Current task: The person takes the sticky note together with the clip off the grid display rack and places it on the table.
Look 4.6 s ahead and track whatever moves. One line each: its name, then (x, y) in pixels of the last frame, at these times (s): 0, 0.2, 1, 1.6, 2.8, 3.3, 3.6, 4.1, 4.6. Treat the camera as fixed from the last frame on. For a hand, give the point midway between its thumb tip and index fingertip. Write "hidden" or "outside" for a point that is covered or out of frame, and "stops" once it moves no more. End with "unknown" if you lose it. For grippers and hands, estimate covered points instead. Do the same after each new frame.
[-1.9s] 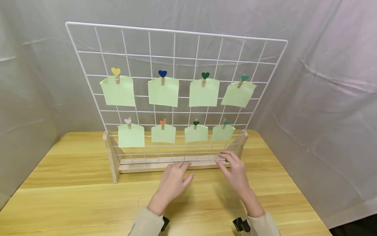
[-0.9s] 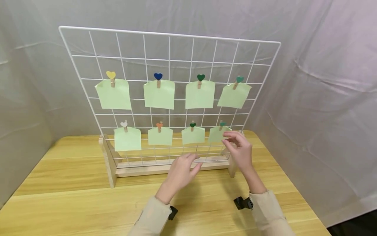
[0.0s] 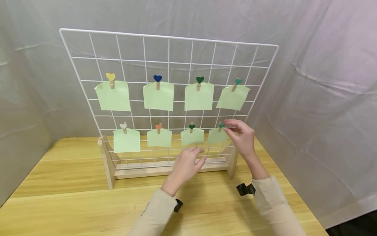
light green sticky note: (217, 136) (217, 136) (217, 136) (218, 136) (221, 138) (222, 143) (221, 145) (218, 151) (217, 156)
teal heart wooden clip: (221, 127) (221, 127) (221, 127) (220, 127) (222, 126) (225, 122) (228, 126) (231, 131) (232, 142)
left hand: (206, 154) (207, 153) (208, 147) (210, 142) (213, 142) (213, 146) (212, 149) (210, 155) (208, 160)
right hand: (226, 126) (225, 125) (222, 124) (221, 124) (226, 121) (229, 120) (231, 123) (233, 130) (236, 141)

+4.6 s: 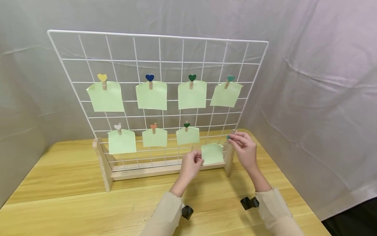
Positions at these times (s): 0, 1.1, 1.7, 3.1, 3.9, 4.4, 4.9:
light green sticky note: (213, 154) (215, 163) (218, 168) (227, 182) (230, 183) (232, 183) (234, 184)
teal heart wooden clip: (227, 140) (233, 156) (238, 163) (240, 175) (240, 178) stops
left hand: (204, 158) (209, 165) (212, 170) (221, 183) (224, 184) (226, 184) (227, 186)
right hand: (231, 139) (236, 155) (241, 161) (243, 170) (242, 174) stops

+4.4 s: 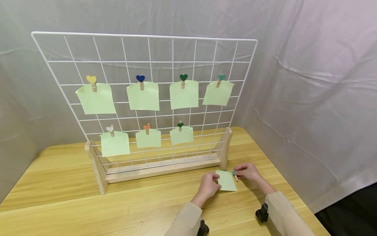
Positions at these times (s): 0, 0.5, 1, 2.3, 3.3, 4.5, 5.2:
light green sticky note: (227, 181) (228, 181) (227, 183) (216, 189) stops
left hand: (221, 182) (223, 184) (221, 183) (212, 174) (202, 165) (189, 157) (187, 150)
right hand: (236, 171) (235, 171) (236, 171) (229, 160) (213, 151) (198, 135) (195, 130)

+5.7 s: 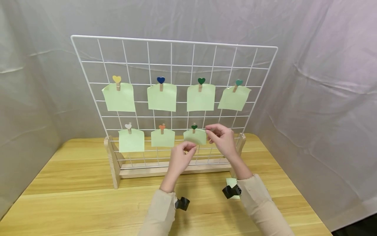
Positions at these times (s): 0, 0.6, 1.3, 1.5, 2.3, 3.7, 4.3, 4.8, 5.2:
light green sticky note: (195, 137) (195, 137) (195, 137) (193, 138) (194, 139) (194, 140) (196, 141) (198, 143) (198, 146)
dark green heart wooden clip: (194, 128) (194, 128) (194, 128) (194, 128) (194, 128) (194, 128) (197, 128) (201, 130) (202, 133)
left hand: (197, 147) (189, 142) (187, 140) (187, 140) (189, 141) (189, 143) (189, 144) (190, 146) (189, 148)
right hand: (207, 130) (199, 128) (195, 125) (194, 125) (193, 125) (195, 125) (198, 124) (203, 127) (205, 131)

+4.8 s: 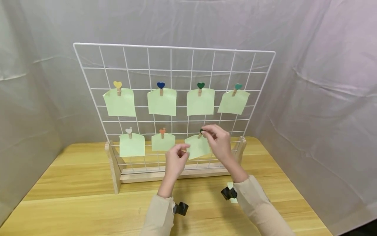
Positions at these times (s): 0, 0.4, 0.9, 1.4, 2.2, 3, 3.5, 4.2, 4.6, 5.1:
light green sticky note: (199, 147) (198, 149) (198, 154) (199, 158) (202, 165) (203, 174) (205, 177) (208, 182) (210, 184) (213, 186)
dark green heart wooden clip: (201, 133) (202, 137) (204, 142) (205, 150) (210, 160) (216, 173) (222, 181) (226, 191) (227, 195) (228, 197)
left hand: (190, 149) (190, 152) (190, 156) (192, 161) (194, 168) (196, 176) (197, 179) (201, 183) (203, 185) (206, 187)
right hand: (203, 130) (205, 135) (207, 141) (208, 149) (212, 158) (218, 169) (223, 178) (228, 187) (228, 190) (229, 192)

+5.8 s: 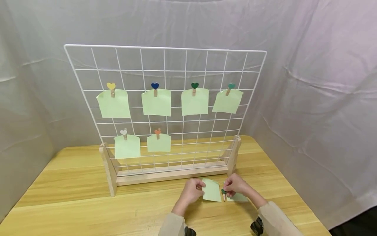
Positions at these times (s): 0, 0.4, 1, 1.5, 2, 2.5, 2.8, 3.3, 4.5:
left hand: (205, 190) (206, 192) (204, 190) (200, 185) (194, 179) (188, 176) (185, 174) (178, 170) (168, 160)
right hand: (225, 190) (224, 190) (224, 187) (223, 180) (215, 176) (208, 171) (201, 168) (192, 165) (178, 153)

